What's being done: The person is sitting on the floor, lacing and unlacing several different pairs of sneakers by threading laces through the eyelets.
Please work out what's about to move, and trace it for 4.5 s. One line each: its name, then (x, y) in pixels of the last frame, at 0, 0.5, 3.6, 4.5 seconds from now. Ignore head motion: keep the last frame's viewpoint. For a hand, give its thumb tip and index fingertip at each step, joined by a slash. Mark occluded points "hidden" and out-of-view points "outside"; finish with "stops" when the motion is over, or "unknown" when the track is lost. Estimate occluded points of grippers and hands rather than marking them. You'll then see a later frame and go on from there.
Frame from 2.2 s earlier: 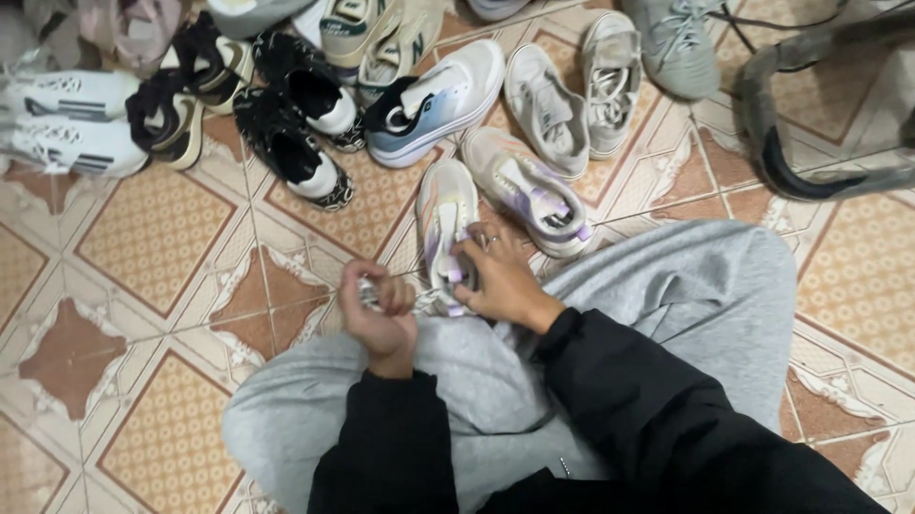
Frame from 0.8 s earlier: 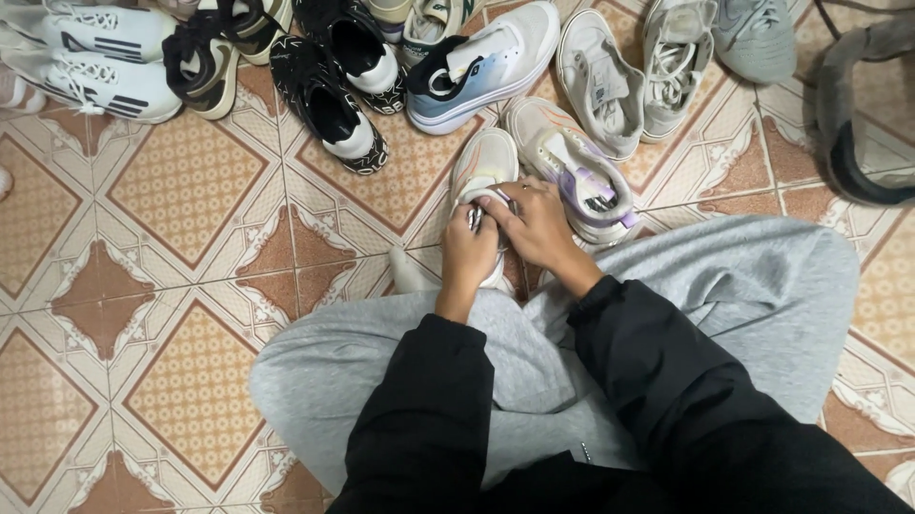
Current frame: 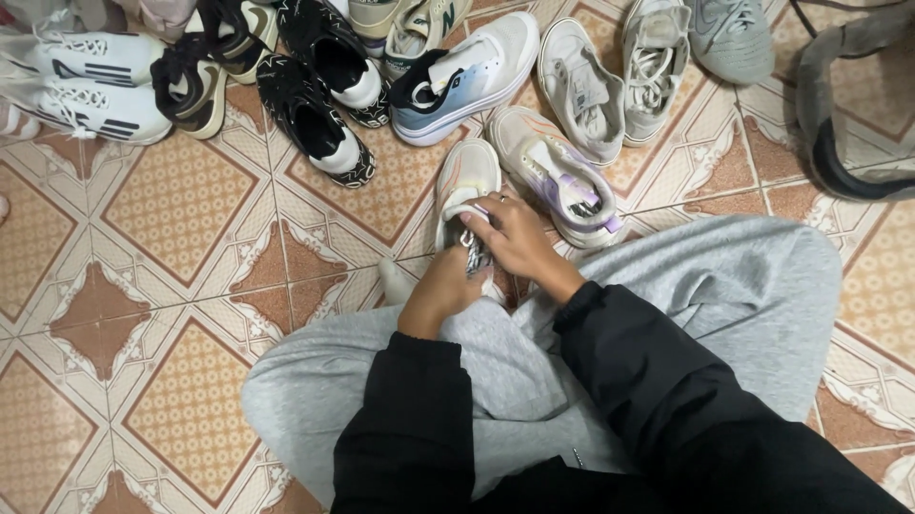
bundled white patterned shoelace: (472, 253) (470, 261) hidden (515, 183)
left hand: (485, 274)/(471, 265) (480, 297)/(471, 253) (507, 215)/(495, 195) (209, 114)/(184, 86)
right hand: (466, 220)/(462, 214) (464, 226)/(460, 218) (674, 242)/(663, 227) (500, 290)/(485, 243)

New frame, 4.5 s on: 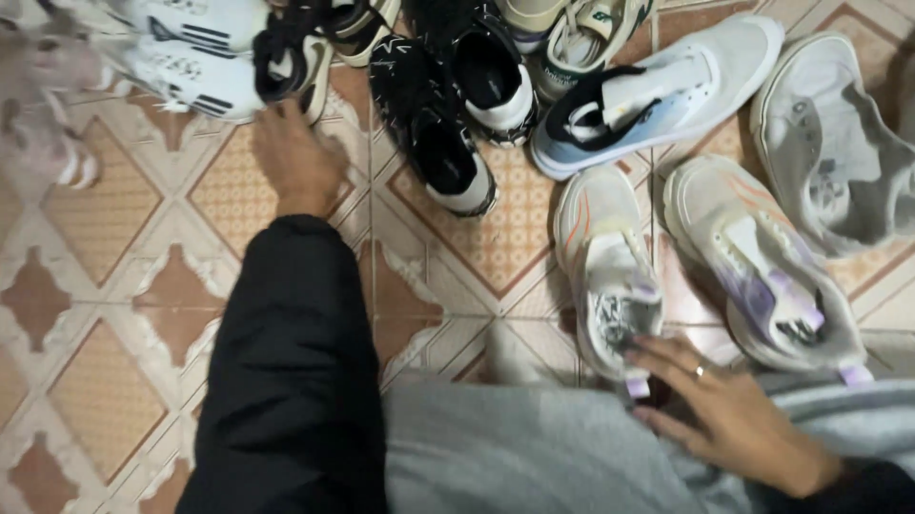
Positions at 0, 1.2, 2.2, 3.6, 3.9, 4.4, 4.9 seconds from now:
cream and purple sneaker: (610, 271) (655, 265) (689, 266) (664, 286) (668, 278) (662, 277) (671, 297)
black and white sneaker: (357, 21) (359, 29) (520, 190) (540, 243) (559, 275) (570, 305) (573, 307)
black and white sneaker: (293, 60) (307, 89) (485, 248) (526, 380) (561, 471) outside outside
black shoelace: hidden (348, 24) (494, 175) (535, 253) (554, 283) (567, 309) (579, 319)
left hand: (320, 138)/(297, 106) (339, 109)/(329, 86) (525, 267)/(481, 254) (582, 318)/(547, 309) (598, 332)/(567, 344) (600, 357)/(577, 365) (569, 338)/(547, 316)
right hand: (641, 420)/(631, 356) (684, 370)/(697, 345) (714, 327)/(721, 303) (698, 349)/(702, 335) (700, 340)/(705, 331) (688, 343)/(697, 333) (616, 366)/(632, 355)

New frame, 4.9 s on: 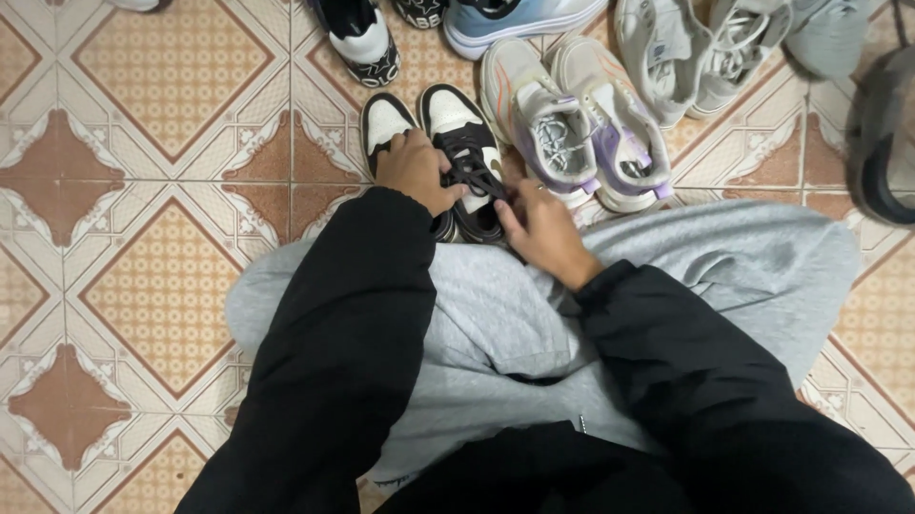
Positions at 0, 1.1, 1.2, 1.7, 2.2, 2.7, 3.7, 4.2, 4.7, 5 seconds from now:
black and white sneaker: (463, 154) (464, 163) (464, 163) (464, 163) (466, 161) (468, 170) (476, 176) stops
black shoelace: (469, 168) (478, 172) (464, 164) (459, 174) (467, 180) (465, 170) (484, 188) (499, 193) (504, 198) (494, 198)
left hand: (460, 188)/(443, 173) (368, 83)/(370, 113) (375, 79)/(379, 108) (423, 96)/(434, 125) (460, 199)/(458, 187) (426, 133)/(415, 149) (473, 196)/(471, 184) (484, 216)/(477, 203) (490, 208)/(484, 204) (482, 209)/(479, 214)
right hand: (497, 203)/(511, 198) (613, 149)/(605, 168) (585, 173)/(581, 186) (501, 220)/(497, 204) (483, 192)/(478, 176) (510, 159)/(509, 172) (513, 216)/(522, 195) (569, 237)/(574, 221) (532, 224)/(535, 204) (497, 216)/(510, 195)

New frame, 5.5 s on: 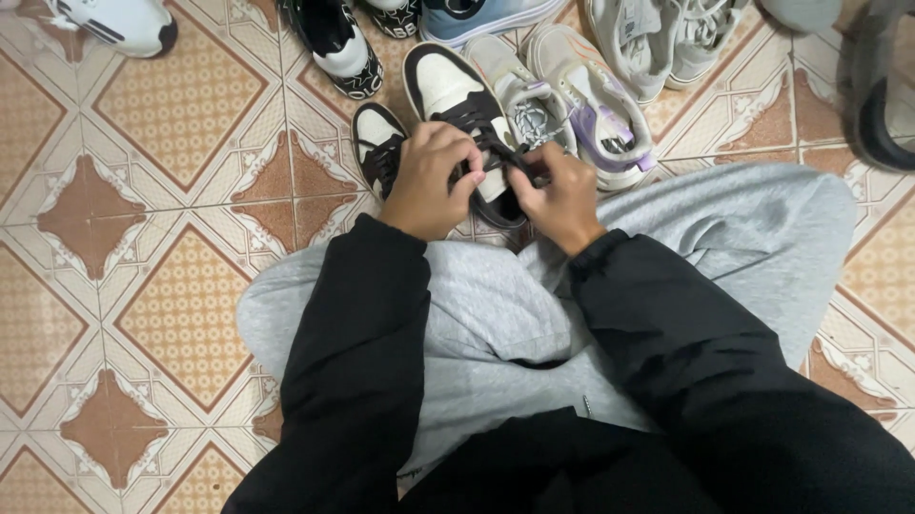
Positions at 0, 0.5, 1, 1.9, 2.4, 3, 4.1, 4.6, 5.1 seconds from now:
black and white sneaker: (466, 126) (481, 129) (478, 128) (484, 127) (482, 125) (504, 114) (503, 108) (500, 116) (532, 109)
black shoelace: (479, 137) (489, 138) (480, 139) (489, 137) (481, 136) (516, 122) (505, 119) (499, 123) (549, 97)
left hand: (483, 177)/(474, 177) (502, 193)/(496, 191) (510, 182)/(509, 179) (525, 189)/(513, 181) (520, 183)/(512, 181) (514, 206)/(501, 212) (541, 167)/(523, 161) (529, 161)/(521, 171) (522, 197)/(522, 194)
right hand: (512, 169)/(527, 165) (531, 171)/(544, 171) (516, 171)/(536, 172) (525, 170)/(543, 177) (519, 172)/(539, 176) (564, 146)/(581, 152) (546, 159)/(559, 161) (538, 164)/(547, 162) (595, 131)/(599, 147)

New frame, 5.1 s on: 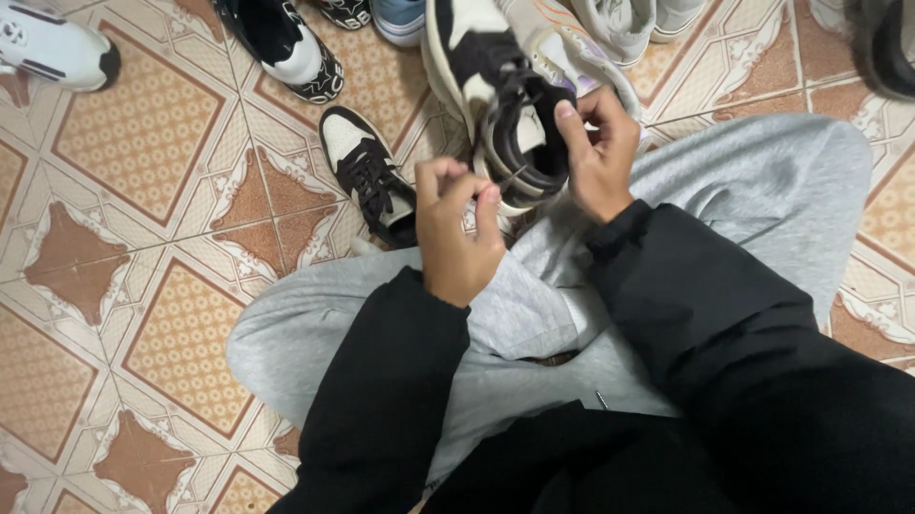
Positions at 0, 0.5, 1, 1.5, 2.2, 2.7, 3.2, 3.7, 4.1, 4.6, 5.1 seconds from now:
black and white sneaker: (495, 94) (467, 117) (464, 117) (471, 102) (478, 115) (485, 133) (481, 144) (479, 150) (477, 147) (476, 148) (450, 138)
black shoelace: (503, 86) (457, 128) (457, 123) (468, 105) (474, 131) (483, 148) (481, 148) (484, 139) (472, 158) (472, 158) (457, 147)
left hand: (491, 197)/(491, 195) (224, 165)/(255, 154) (375, 144)/(370, 159) (474, 170)/(435, 172) (460, 181)/(453, 175) (478, 181)/(466, 174) (466, 178)/(453, 169) (466, 178)/(454, 166) (470, 185)/(459, 177) (472, 186)/(458, 177) (430, 169)/(417, 162)
right hand: (565, 109)/(572, 125) (514, 149)/(529, 154) (509, 147)/(523, 150) (514, 145)/(529, 152) (500, 166)/(499, 161) (481, 180)/(489, 172) (507, 158)/(518, 169) (524, 146)/(522, 126) (470, 185)/(481, 175) (472, 184)/(482, 181) (546, 128)/(560, 148)

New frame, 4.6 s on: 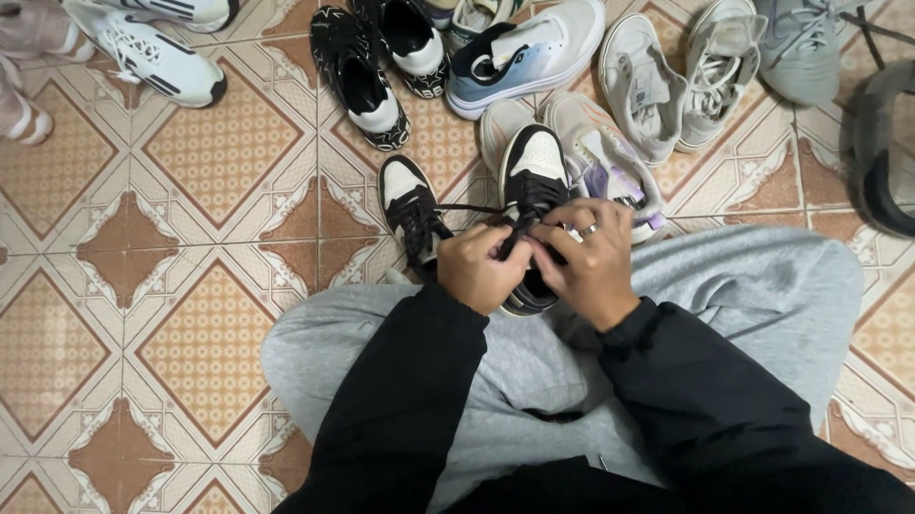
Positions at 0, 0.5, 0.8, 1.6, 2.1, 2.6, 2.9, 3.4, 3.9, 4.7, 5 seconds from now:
black and white sneaker: (533, 204) (510, 192) (493, 189) (505, 184) (442, 164) (501, 167) (529, 170) (540, 179) (533, 183) (539, 189) (541, 190)
black shoelace: (530, 211) (516, 201) (505, 192) (505, 198) (470, 187) (506, 179) (526, 173) (541, 186) (538, 194) (546, 196) (552, 194)
left hand: (522, 237)/(511, 227) (486, 216)/(476, 208) (475, 211)/(470, 206) (499, 220)/(490, 218) (420, 192)/(424, 182) (464, 204)/(470, 192) (485, 211)/(494, 201) (504, 221)/(509, 213) (505, 221)/(511, 215) (526, 223)/(524, 221) (536, 227)/(533, 221)
right hand: (525, 235)/(534, 234) (596, 199)/(607, 218) (583, 194)/(593, 195) (532, 215)/(546, 225) (635, 173)/(636, 185) (480, 383)/(475, 381) (576, 203)/(571, 197) (551, 214)/(551, 213) (546, 220)/(547, 226) (554, 215)/(560, 223) (564, 212)/(570, 217)

